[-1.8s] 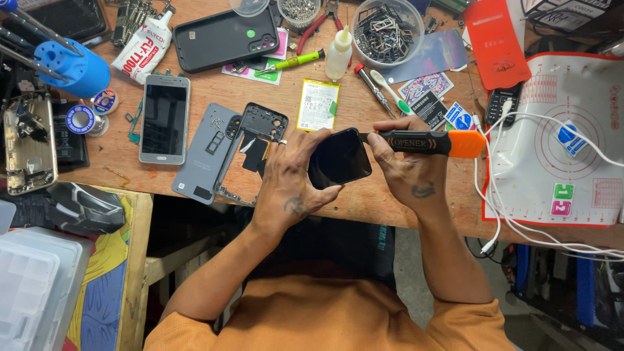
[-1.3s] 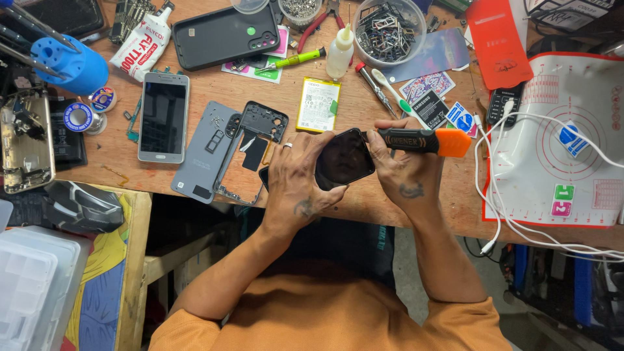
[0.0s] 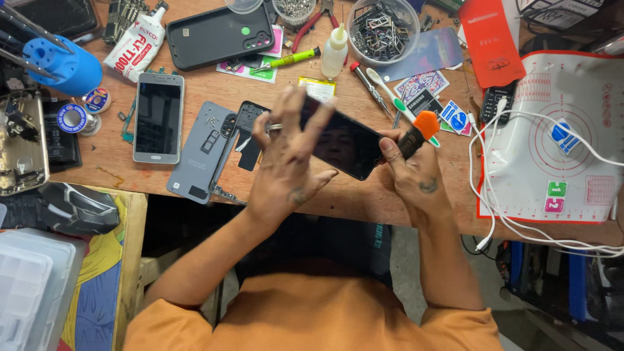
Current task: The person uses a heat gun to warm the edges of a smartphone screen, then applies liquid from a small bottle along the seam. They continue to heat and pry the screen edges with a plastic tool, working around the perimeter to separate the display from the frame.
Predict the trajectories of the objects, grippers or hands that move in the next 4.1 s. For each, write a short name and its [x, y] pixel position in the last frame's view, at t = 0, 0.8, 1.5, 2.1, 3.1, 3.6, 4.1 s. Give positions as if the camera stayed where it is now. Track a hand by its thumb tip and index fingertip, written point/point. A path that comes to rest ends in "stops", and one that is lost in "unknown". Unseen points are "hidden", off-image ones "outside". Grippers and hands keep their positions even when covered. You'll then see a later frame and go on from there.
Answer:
black smartphone: [336, 139] [325, 160] [332, 173] [333, 176] [344, 172] [356, 161] [356, 165]
orange and black pry tool: [413, 139] [446, 143] [416, 127] [417, 123] [416, 98] [414, 93] [416, 98]
left hand: [333, 179]/[326, 103] [323, 144]/[320, 128] [333, 159]/[329, 136] [343, 159]/[330, 139] [345, 148]/[342, 141] [379, 170]/[366, 111] [375, 165]/[363, 117]
right hand: [381, 141]/[377, 140] [418, 137]/[394, 121] [365, 141]/[372, 124] [366, 142]/[372, 125] [385, 122]/[383, 107] [382, 113]/[382, 101] [381, 112]/[381, 103]

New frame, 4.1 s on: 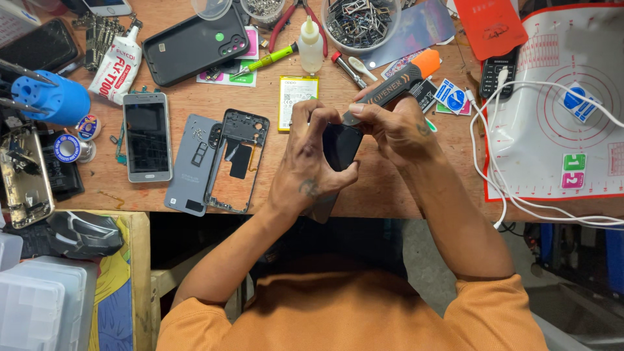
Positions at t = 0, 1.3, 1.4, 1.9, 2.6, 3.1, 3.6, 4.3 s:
black smartphone: [334, 168] [328, 180] [329, 181] [332, 180] [330, 181] [325, 180] [323, 179] [327, 171]
orange and black pry tool: [395, 87] [390, 87] [390, 85] [370, 92] [378, 95] [428, 92] [424, 118] [380, 109]
left hand: [356, 166]/[335, 118] [355, 172]/[330, 122] [356, 174]/[331, 125] [361, 172]/[334, 125] [359, 172]/[333, 126] [354, 169]/[326, 126] [353, 166]/[322, 125] [352, 160]/[319, 130]
right hand: [358, 108]/[359, 97] [366, 99]/[360, 101] [375, 95]/[361, 102] [369, 84]/[353, 105] [371, 90]/[359, 105] [400, 96]/[400, 91] [379, 124]/[388, 114] [355, 120]/[359, 115]

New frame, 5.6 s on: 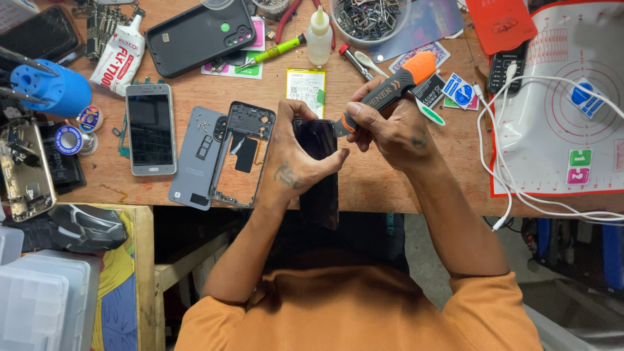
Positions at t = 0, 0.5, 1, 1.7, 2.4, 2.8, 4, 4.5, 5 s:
black smartphone: [318, 172] [313, 170] [308, 170] [286, 163] [288, 160] stops
orange and black pry tool: [387, 92] [385, 100] [367, 87] [276, 58] stops
small translucent squeeze bottle: [319, 39] [319, 39] [319, 39] [319, 39] [345, 94] [341, 159] [335, 166] [336, 173] [339, 180]
left hand: [346, 151]/[308, 118] [341, 143]/[298, 117] [307, 116]/[300, 108] [261, 115]/[257, 117] stops
right hand: [353, 105]/[355, 102] [344, 113]/[352, 109] [340, 101]/[337, 97] [331, 57]/[349, 16] [327, 114]/[333, 70] [323, 179]/[318, 139] [323, 184]/[322, 144] [330, 189]/[327, 149] [337, 195]/[335, 158]

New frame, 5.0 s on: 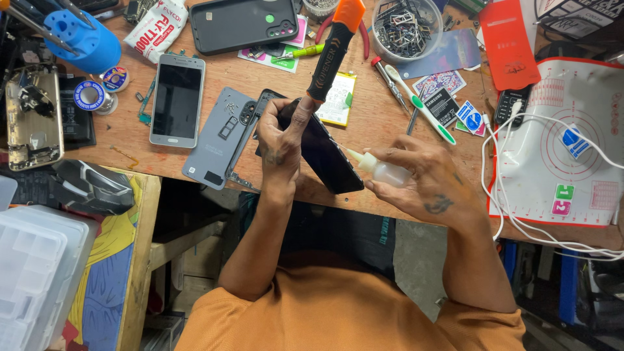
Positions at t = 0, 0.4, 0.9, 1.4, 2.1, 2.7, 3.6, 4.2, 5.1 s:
orange and black pry tool: [332, 53] [332, 52] [331, 52] [332, 50] [352, 61] [357, 67] [367, 92] [371, 103] [377, 111]
small translucent squeeze bottle: [384, 170] [387, 175] [385, 77] [379, 79] stops
right hand: [369, 188]/[372, 154] [374, 191]/[377, 160] [365, 82]/[388, 62] [378, 96]/[415, 57] [332, 97]/[332, 92] [330, 105]/[340, 103] [335, 122]/[348, 94] [337, 131]/[353, 105] [342, 138]/[357, 116]

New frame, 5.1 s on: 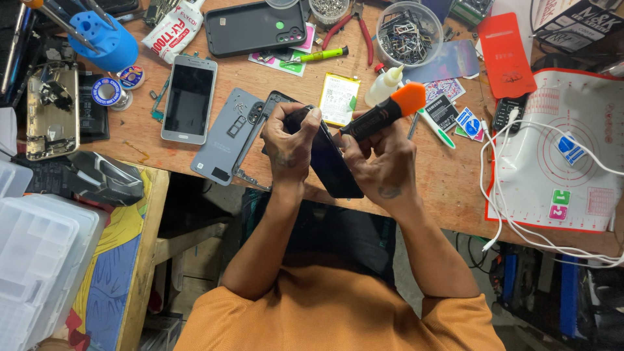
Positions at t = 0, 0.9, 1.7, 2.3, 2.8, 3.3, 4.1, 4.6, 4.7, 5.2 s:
black smartphone: [327, 156] [325, 155] [325, 153] [324, 152] [324, 150] [322, 149] [318, 147] stops
orange and black pry tool: [380, 115] [385, 118] [389, 122] [380, 143] [368, 98] [361, 95] [354, 90] stops
small translucent squeeze bottle: [383, 87] [383, 87] [383, 87] [383, 87] [385, 86] [386, 85] [400, 167] [394, 172] stops
left hand: [316, 111]/[308, 113] [314, 111]/[306, 114] [313, 110]/[306, 112] [313, 108]/[305, 110] [304, 104]/[295, 107] [300, 103]/[291, 108] [294, 101]/[286, 108] stops
right hand: [346, 140]/[360, 120] [350, 140]/[361, 120] [353, 144]/[364, 128] [348, 154]/[360, 135] [355, 127]/[356, 120] [368, 103]/[401, 64] [396, 183]/[385, 149] [393, 189]/[381, 155] stops

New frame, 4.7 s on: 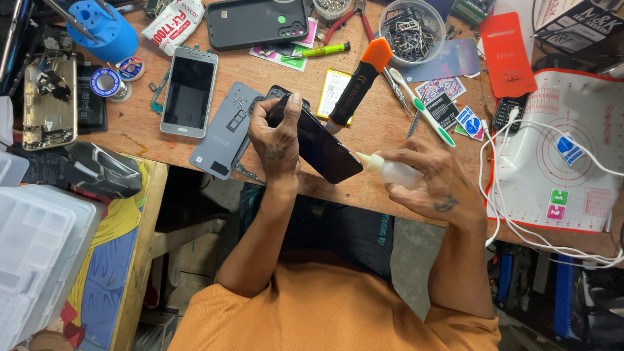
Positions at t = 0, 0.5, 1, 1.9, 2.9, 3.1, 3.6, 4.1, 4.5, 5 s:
orange and black pry tool: [357, 87] [356, 86] [358, 87] [359, 87] [378, 102] [385, 110] [385, 121] [385, 116] [379, 142] [389, 122]
small translucent squeeze bottle: [395, 172] [393, 170] [397, 175] [398, 100] [388, 97] stops
left hand: [296, 97]/[287, 103] [297, 97]/[288, 104] [297, 98]/[288, 104] [297, 99]/[287, 103] [307, 102]/[298, 106] [305, 104]/[296, 106] stops
right hand: [393, 189]/[382, 154] [392, 187]/[380, 151] [397, 190]/[384, 157] [383, 111]/[406, 86] [344, 130]/[352, 120] [350, 130]/[357, 125] [347, 137]/[360, 134] [347, 135]/[357, 134] [344, 153]/[352, 146] [351, 141]/[362, 141]

